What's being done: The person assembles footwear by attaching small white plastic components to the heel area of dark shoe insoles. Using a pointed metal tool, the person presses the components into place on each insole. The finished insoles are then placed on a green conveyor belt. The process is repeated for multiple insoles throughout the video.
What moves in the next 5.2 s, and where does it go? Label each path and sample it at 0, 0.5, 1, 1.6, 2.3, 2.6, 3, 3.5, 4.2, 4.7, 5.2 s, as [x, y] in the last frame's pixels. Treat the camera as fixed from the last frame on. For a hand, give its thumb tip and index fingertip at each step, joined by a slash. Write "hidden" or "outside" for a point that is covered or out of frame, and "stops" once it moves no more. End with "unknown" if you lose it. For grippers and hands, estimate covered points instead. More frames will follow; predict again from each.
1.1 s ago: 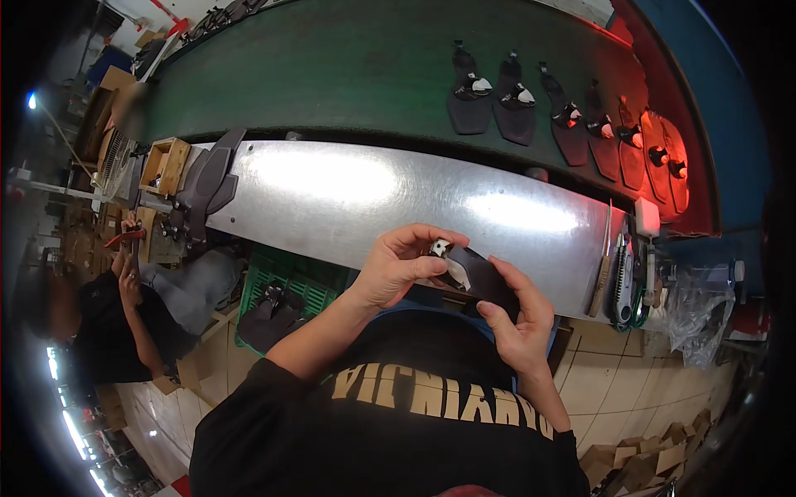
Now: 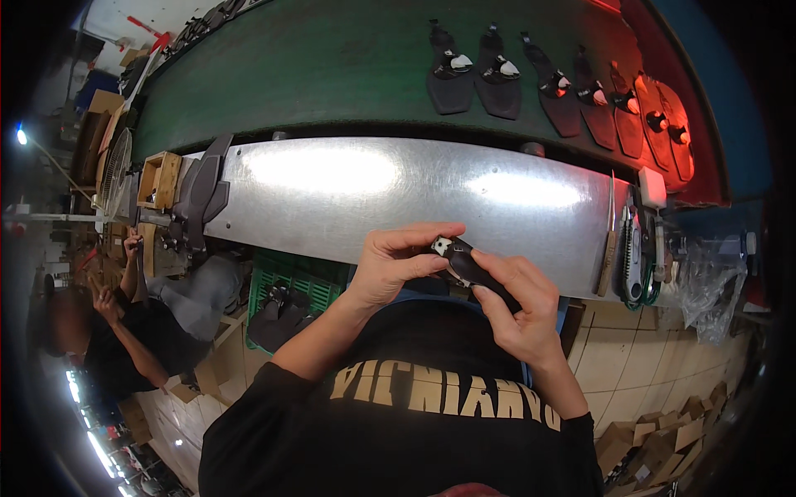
dark shoe insole with heel: [473, 271] [463, 281] [464, 273] [458, 276] [464, 266] [460, 282] [454, 283] [453, 186] [502, 197] [503, 215] [514, 221]
pointed metal tool with wooden handle: [609, 241] [609, 241] [609, 241] [609, 241] [609, 241] [609, 241] [609, 241] [617, 211] [460, 271] [483, 262] [492, 252]
left hand: [439, 266]/[449, 231] [424, 278]/[444, 262] [430, 268]/[453, 238] [440, 265]/[454, 246] [444, 247]/[461, 223] [442, 268]/[459, 264] [454, 276]/[454, 274] [382, 202]/[397, 196] [440, 213]/[454, 223] [432, 201]/[452, 222] [392, 182]/[449, 222]
right hand: [481, 290]/[481, 254] [469, 300]/[471, 263] [468, 284]/[470, 258] [458, 300]/[463, 281] [469, 295]/[472, 276] [474, 289]/[484, 272] [470, 291]/[475, 281] [603, 213]/[616, 193] [468, 281]/[470, 241] [484, 271]/[473, 242] [489, 263]/[476, 250]

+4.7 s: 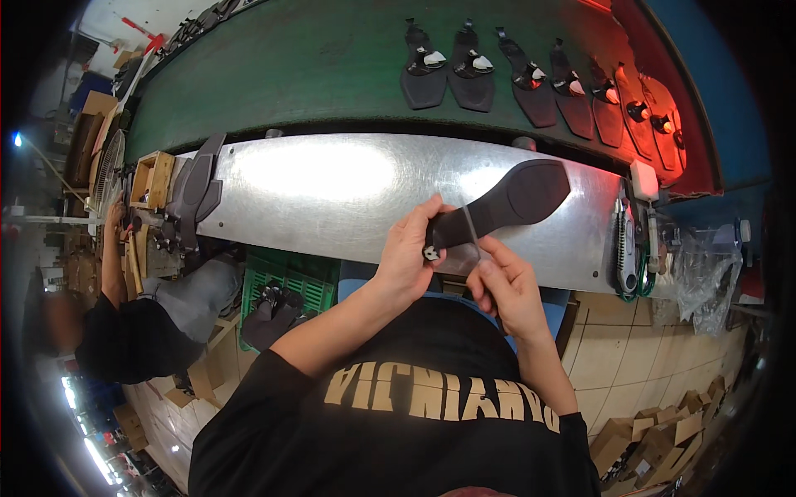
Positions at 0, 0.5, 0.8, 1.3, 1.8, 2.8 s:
dark shoe insole with heel: [498, 207] [509, 213] [517, 231] [423, 153] [476, 185] [439, 244]
pointed metal tool with wooden handle: [479, 255] [488, 245] [463, 253] [474, 246] [463, 281] [530, 334]
left hand: [427, 195]/[447, 215] [387, 176]/[444, 216] [386, 168]/[445, 215] [420, 174]/[452, 209] [430, 179]/[474, 226] [469, 315]/[481, 247]
right hand: [480, 264]/[468, 236] [485, 256]/[472, 243] [471, 268]/[470, 260] [486, 258]/[486, 257] [464, 302]/[468, 303] [528, 332]/[532, 286]

